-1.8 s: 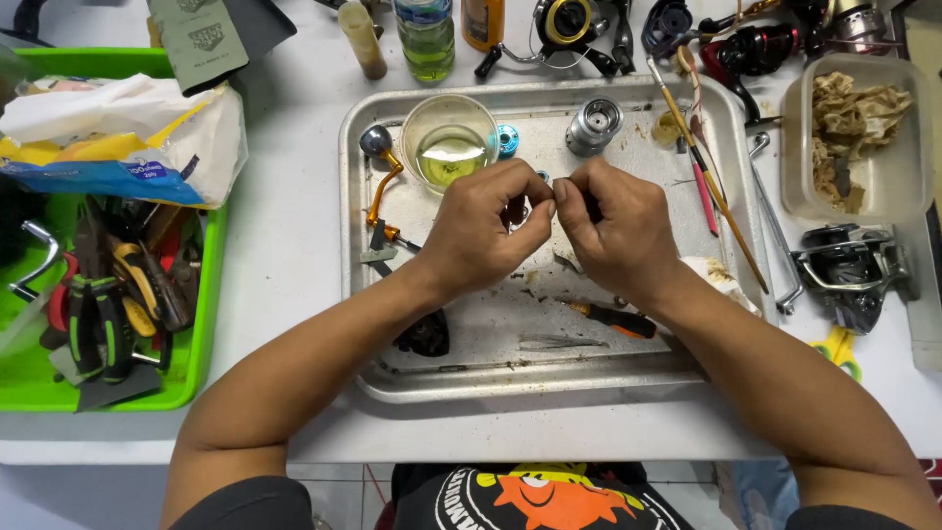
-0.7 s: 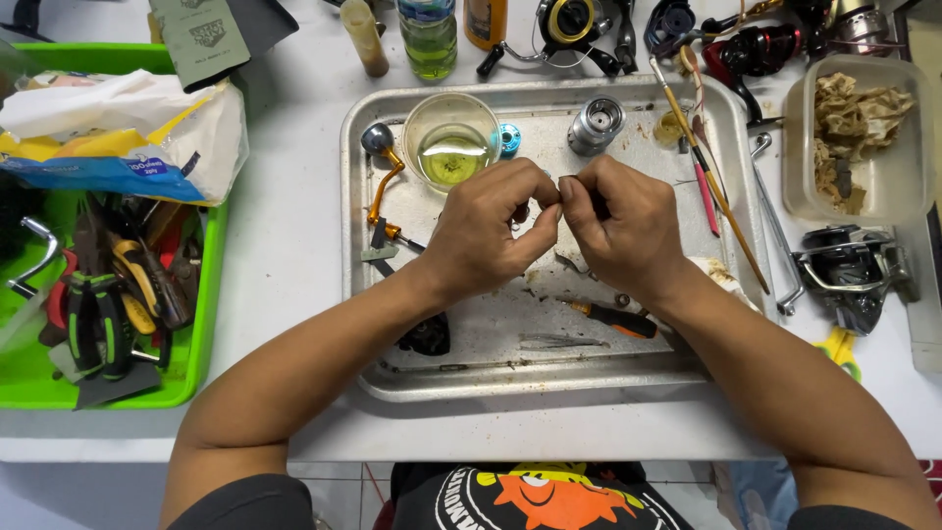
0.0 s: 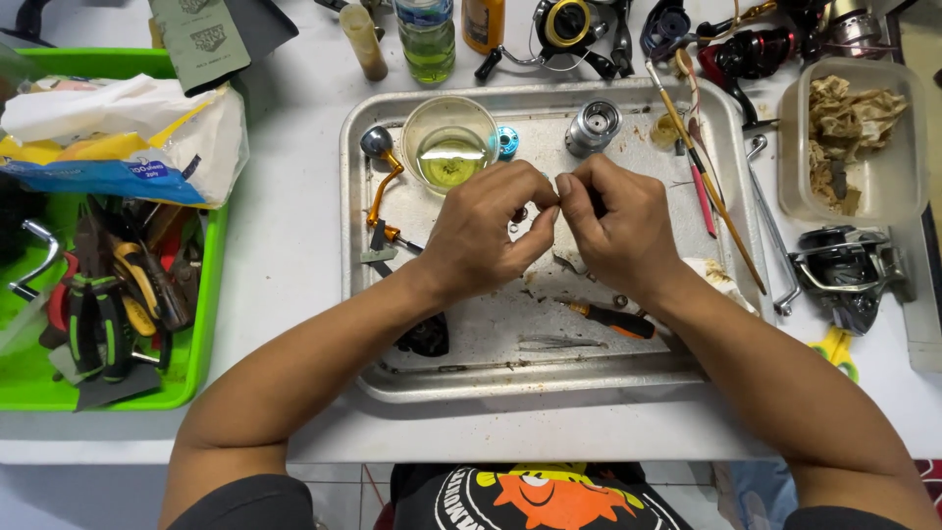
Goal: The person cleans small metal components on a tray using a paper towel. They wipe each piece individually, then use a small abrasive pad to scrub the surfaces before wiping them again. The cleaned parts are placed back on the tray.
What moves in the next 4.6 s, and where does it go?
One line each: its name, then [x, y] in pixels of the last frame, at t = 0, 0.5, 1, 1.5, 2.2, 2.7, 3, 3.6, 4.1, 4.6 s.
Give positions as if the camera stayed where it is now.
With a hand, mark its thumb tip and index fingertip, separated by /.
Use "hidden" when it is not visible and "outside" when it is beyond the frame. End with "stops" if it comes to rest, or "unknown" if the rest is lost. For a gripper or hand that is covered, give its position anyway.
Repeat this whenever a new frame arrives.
right hand: [563, 170]/[570, 204] [563, 173]/[574, 205] [563, 172]/[570, 204] [581, 162]/[581, 200] [561, 176]/[571, 209] [564, 175]/[568, 208] [572, 170]/[576, 206] [564, 174]/[566, 209] [585, 157]/[579, 195] [566, 176]/[570, 207]

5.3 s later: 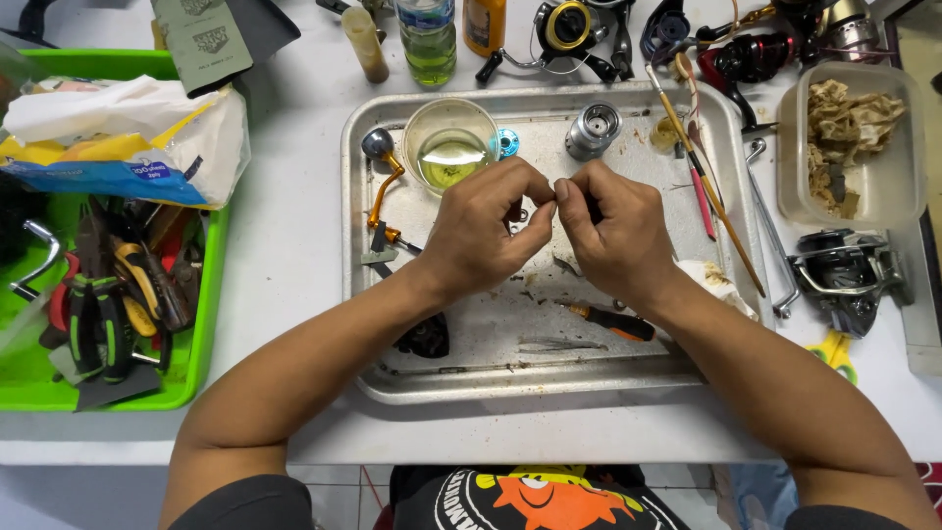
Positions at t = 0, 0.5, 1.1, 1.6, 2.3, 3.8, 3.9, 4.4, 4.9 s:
tiny metal reel part: hidden hidden [567, 208] [569, 213] [573, 220] [532, 202] [534, 202] [562, 218] [558, 218]
stained white paper towel: [714, 283] [714, 283] [714, 283] [714, 283] [714, 283] [698, 286] [698, 290] [625, 232] [567, 220]
small olive-brown abrasive piece: [592, 208] [595, 209] [596, 210] [596, 211] hidden [576, 223] stops
left hand: [551, 200]/[548, 208] [556, 203]/[550, 211] [559, 206]/[559, 211] [554, 198]/[551, 204] [567, 217]/[573, 216] [523, 201]/[531, 201] [525, 203]/[533, 203] [551, 218]/[559, 219] [557, 220]/[558, 225]
right hand: [564, 177]/[568, 212] [565, 180]/[574, 214] [582, 164]/[579, 202] [567, 182]/[572, 218] [587, 154]/[578, 189] [702, 295]/[695, 264] [696, 297]/[695, 282] [609, 221]/[616, 197] [559, 228]/[577, 211]

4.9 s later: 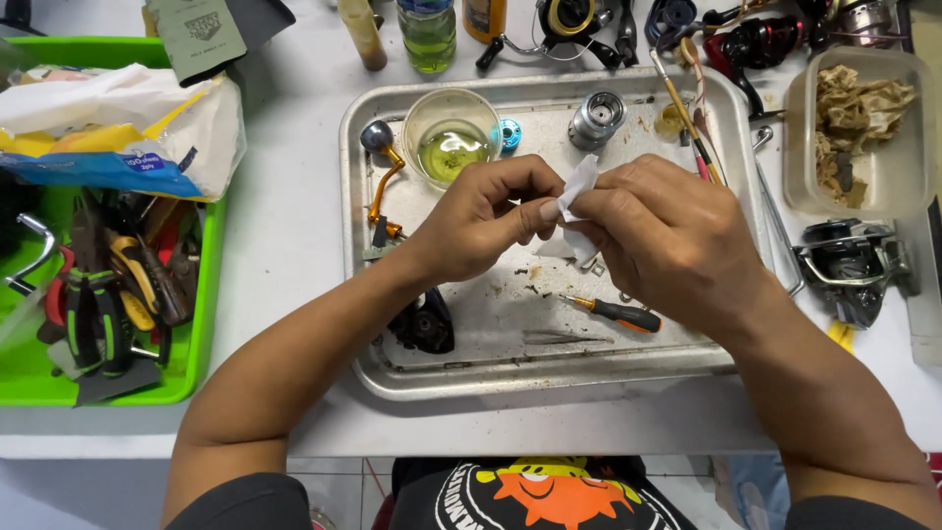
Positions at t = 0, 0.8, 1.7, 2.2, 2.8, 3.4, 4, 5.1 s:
tiny metal reel part: [562, 208] [556, 209] hidden hidden hidden hidden hidden [582, 277]
stained white paper towel: [577, 211] [575, 233] [576, 276] [583, 289] [601, 256] [605, 264] [725, 278] hidden
left hand: [560, 210]/[562, 215] [546, 208]/[549, 216] [566, 214]/[564, 216] [563, 217]/[557, 226] [545, 212]/[523, 238] [536, 215]/[521, 243] [551, 219]/[540, 227] [566, 269]/[550, 290]
right hand: [563, 219]/[581, 201] [578, 219]/[591, 198] [586, 230]/[590, 211] [593, 230]/[593, 215] [618, 187]/[605, 166] [605, 199]/[594, 184] [697, 263]/[706, 246] [597, 283]/[584, 272]

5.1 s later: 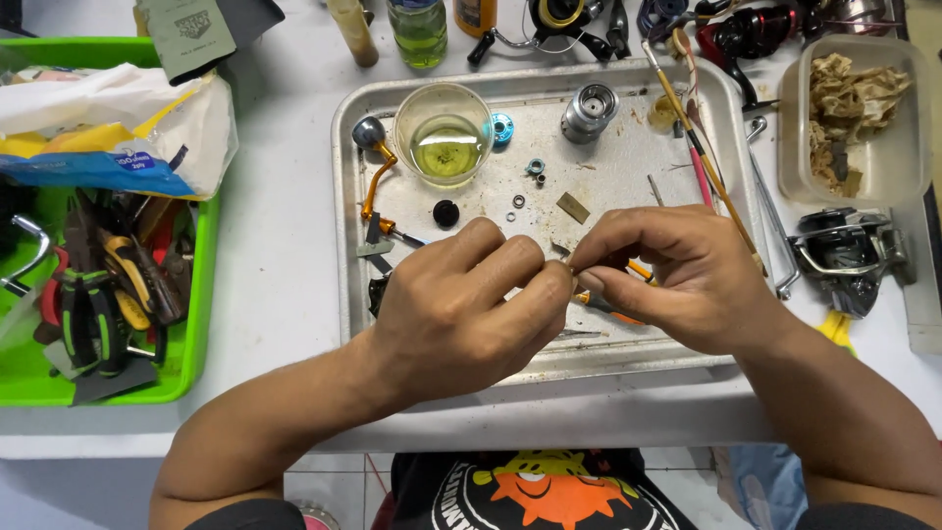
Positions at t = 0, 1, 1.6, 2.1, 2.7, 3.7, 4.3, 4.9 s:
tiny metal reel part: [571, 272] [573, 268] [562, 246] [545, 204] [551, 213] hidden hidden hidden
small olive-brown abrasive piece: [573, 208] [573, 208] [573, 208] [573, 206] [585, 183] [565, 225] [564, 224] [575, 224]
left hand: [553, 264]/[538, 285] [557, 263]/[547, 278] [538, 234]/[540, 249] [540, 204]/[538, 209] [548, 218]/[537, 226] [543, 224]/[525, 257] [558, 230]/[523, 266] [557, 233]/[532, 258]
right hand: [587, 278]/[575, 267] [588, 276]/[576, 265] [596, 195]/[597, 184] [599, 213]/[599, 192] [588, 203]/[597, 174] [564, 238]/[575, 240] [562, 236]/[574, 245] [579, 239]/[581, 240]

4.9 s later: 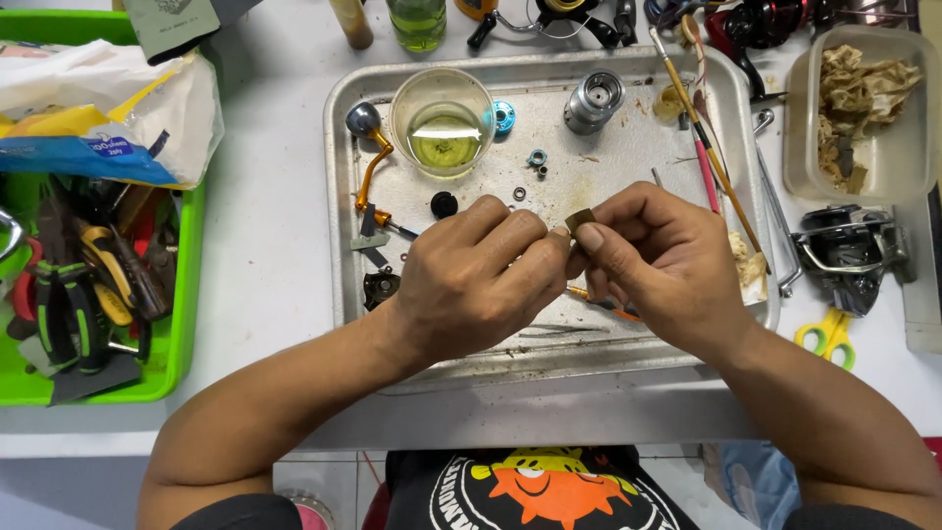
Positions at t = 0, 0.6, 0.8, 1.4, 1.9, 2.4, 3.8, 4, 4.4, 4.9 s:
left hand: [564, 231]/[537, 257] [562, 231]/[535, 256] [558, 229]/[537, 253] [562, 232]/[546, 254] [572, 245]/[566, 251] [557, 236]/[544, 245] [559, 237]/[553, 248] [568, 238]/[547, 248] [578, 234]/[551, 253] [587, 249]/[555, 246]
right hand: [585, 237]/[586, 237] [577, 234]/[583, 235] [580, 235]/[588, 240] [572, 237]/[584, 249] [573, 228]/[584, 239] [586, 243]/[595, 233] [597, 228]/[599, 223] [586, 240]/[597, 232] [577, 237]/[589, 232] [574, 240]/[593, 242]

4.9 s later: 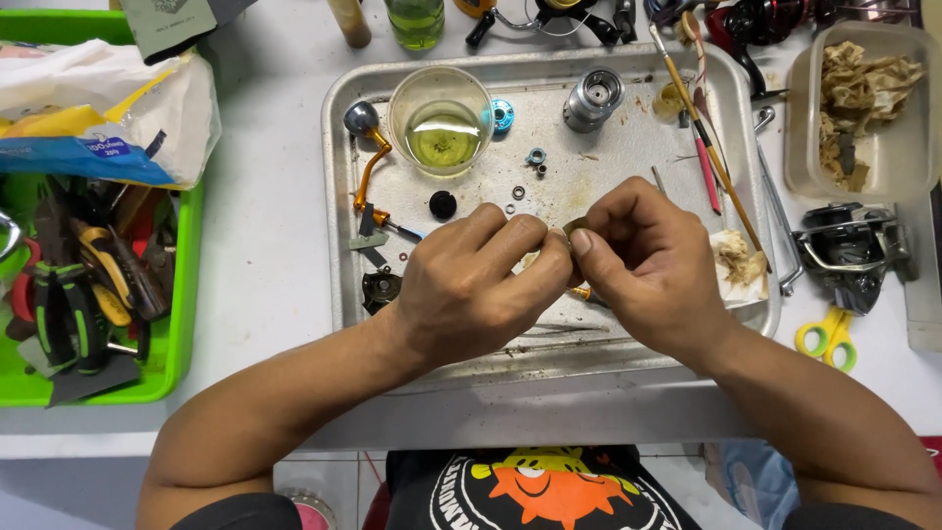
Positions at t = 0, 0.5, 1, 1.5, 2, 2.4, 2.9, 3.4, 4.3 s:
left hand: [585, 249]/[553, 246] [551, 232]/[555, 247] [561, 233]/[554, 256] [559, 236]/[552, 251] [546, 236]/[553, 242] [551, 241]/[555, 246] [561, 238]/[545, 251] [548, 236]/[540, 256] [559, 234]/[545, 262]
right hand: [573, 239]/[592, 241] [586, 231]/[602, 256] [575, 237]/[595, 261] [573, 240]/[591, 264] [573, 244]/[595, 269] [583, 236]/[585, 249] [574, 237]/[579, 249] [575, 237]/[585, 263] [576, 234]/[582, 263]

